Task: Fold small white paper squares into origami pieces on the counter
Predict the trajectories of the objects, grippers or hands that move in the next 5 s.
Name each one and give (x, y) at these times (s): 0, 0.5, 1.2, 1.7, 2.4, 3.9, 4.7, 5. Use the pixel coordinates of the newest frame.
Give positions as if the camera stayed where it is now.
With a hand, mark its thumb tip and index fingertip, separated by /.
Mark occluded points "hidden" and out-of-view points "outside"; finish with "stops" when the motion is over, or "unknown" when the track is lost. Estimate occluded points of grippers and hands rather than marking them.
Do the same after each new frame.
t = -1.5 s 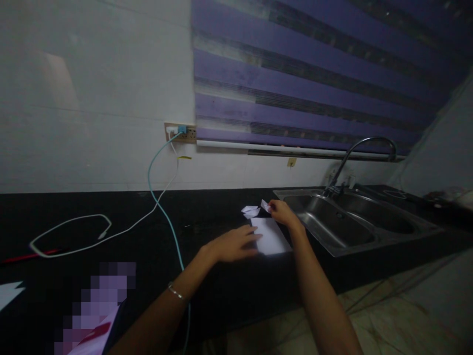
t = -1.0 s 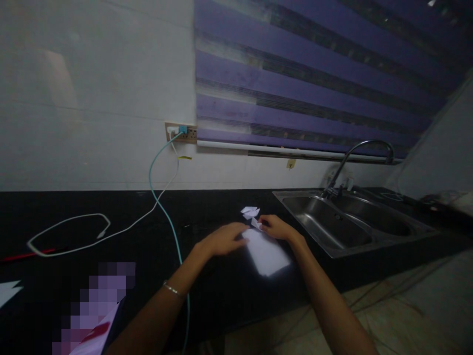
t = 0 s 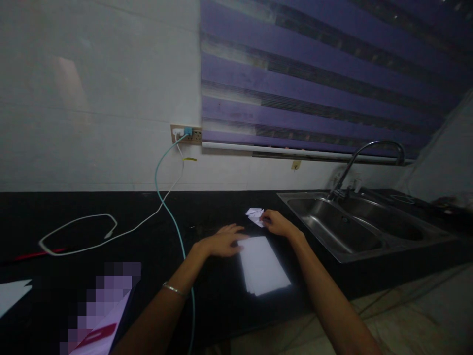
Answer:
stack of white paper sheets: (263, 264) (263, 264) (263, 265) (259, 267) (253, 264) (249, 263) stops
single white paper sheet: hidden hidden hidden hidden hidden (249, 256) (247, 225) (234, 208)
left hand: (243, 251)/(250, 238) (246, 253)/(249, 235) (246, 260)/(249, 236) (247, 252)/(249, 235) (242, 239)/(243, 238) (242, 228)/(243, 230) (241, 226)/(242, 223) (229, 212)/(229, 208)
right hand: (267, 223)/(260, 222) (269, 219)/(264, 217) (263, 248)/(260, 238) (256, 238)/(257, 237) (254, 235)/(256, 234) (255, 232)/(256, 232) (259, 221)/(258, 226) (252, 230)/(249, 235)

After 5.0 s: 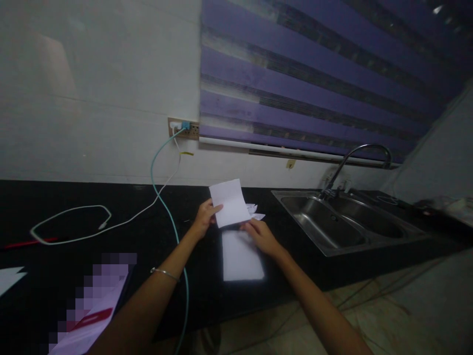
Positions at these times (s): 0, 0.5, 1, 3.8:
stack of white paper sheets: (242, 256) (242, 254) (293, 248) (298, 248)
single white paper sheet: (230, 203) (226, 200) (229, 203) (235, 216)
left hand: (224, 206)/(224, 203) (219, 203)/(219, 198) (222, 205)/(223, 200) (227, 212)/(228, 215)
right hand: (246, 224)/(243, 229) (235, 280)/(222, 257) (287, 249)/(277, 245) unknown

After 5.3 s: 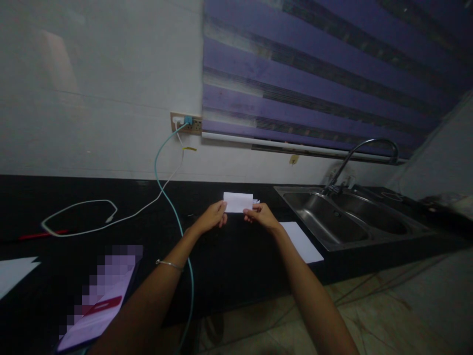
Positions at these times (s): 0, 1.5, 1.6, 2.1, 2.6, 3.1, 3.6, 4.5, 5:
single white paper sheet: (238, 202) (229, 223) (230, 220) (231, 215) (235, 217) (237, 215) (241, 212) (237, 215) (237, 209)
left hand: (229, 204)/(230, 212) (235, 214)/(236, 217) (234, 210)/(236, 212) (234, 205)/(234, 204) (232, 201)/(233, 209) (235, 204)/(233, 218) (237, 209)/(233, 225) (235, 207)/(234, 218) (234, 206)/(234, 205)
right hand: (244, 211)/(245, 217) (241, 223)/(246, 229) (242, 217)/(247, 224) (242, 205)/(242, 214) (243, 205)/(241, 211) (246, 204)/(243, 206) (250, 202)/(247, 203) (247, 204)/(245, 207) (243, 208)/(250, 215)

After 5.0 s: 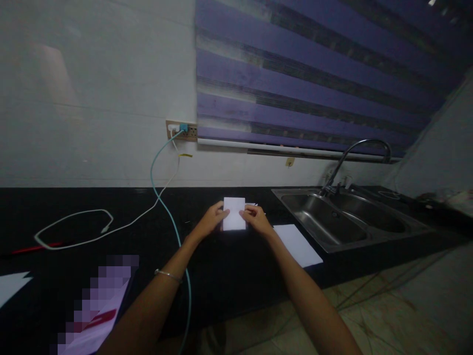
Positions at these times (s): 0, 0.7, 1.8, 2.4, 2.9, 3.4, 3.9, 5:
single white paper sheet: (234, 214) (234, 217) (234, 217) (236, 218) (235, 229) (235, 227) (236, 220) (233, 215)
left hand: (231, 211)/(232, 210) (223, 211)/(228, 211) (234, 212)/(232, 218) (235, 214)/(233, 221) (236, 219)/(235, 227) (235, 217)/(227, 231) (236, 220)/(225, 233) (232, 211)/(230, 214)
right hand: (241, 213)/(247, 219) (242, 213)/(237, 210) (240, 212)/(237, 215) (240, 211)/(243, 220) (237, 219)/(240, 226) (238, 216)/(245, 224) (241, 211)/(246, 220) (236, 220)/(234, 225)

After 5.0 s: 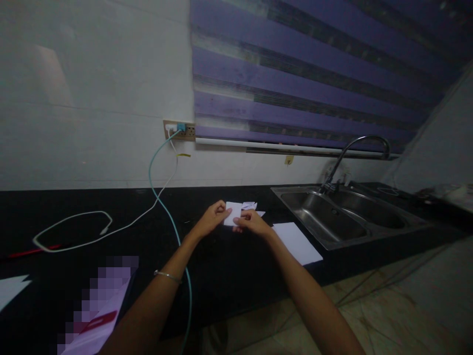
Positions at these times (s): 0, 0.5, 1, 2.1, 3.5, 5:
left hand: (232, 210)/(230, 213) (232, 218)/(233, 220) (233, 216)/(231, 215) (228, 214)/(232, 212) (236, 222)/(237, 214) (233, 212)/(230, 211)
right hand: (235, 220)/(234, 224) (237, 214)/(235, 203) (236, 217)/(237, 212) (237, 219)/(232, 214) (242, 211)/(240, 211) (239, 213)/(239, 210)

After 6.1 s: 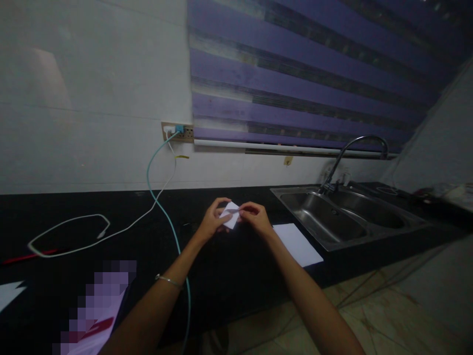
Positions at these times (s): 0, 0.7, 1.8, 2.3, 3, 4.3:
left hand: (234, 215)/(230, 201) (227, 206)/(227, 210) (230, 219)/(227, 210) (230, 217)/(226, 208) (230, 217)/(225, 203) (229, 206)/(229, 220)
right hand: (240, 213)/(240, 210) (239, 217)/(237, 214) (237, 217)/(236, 224) (236, 217)/(237, 225) (234, 220)/(236, 226) (229, 222)/(231, 229)

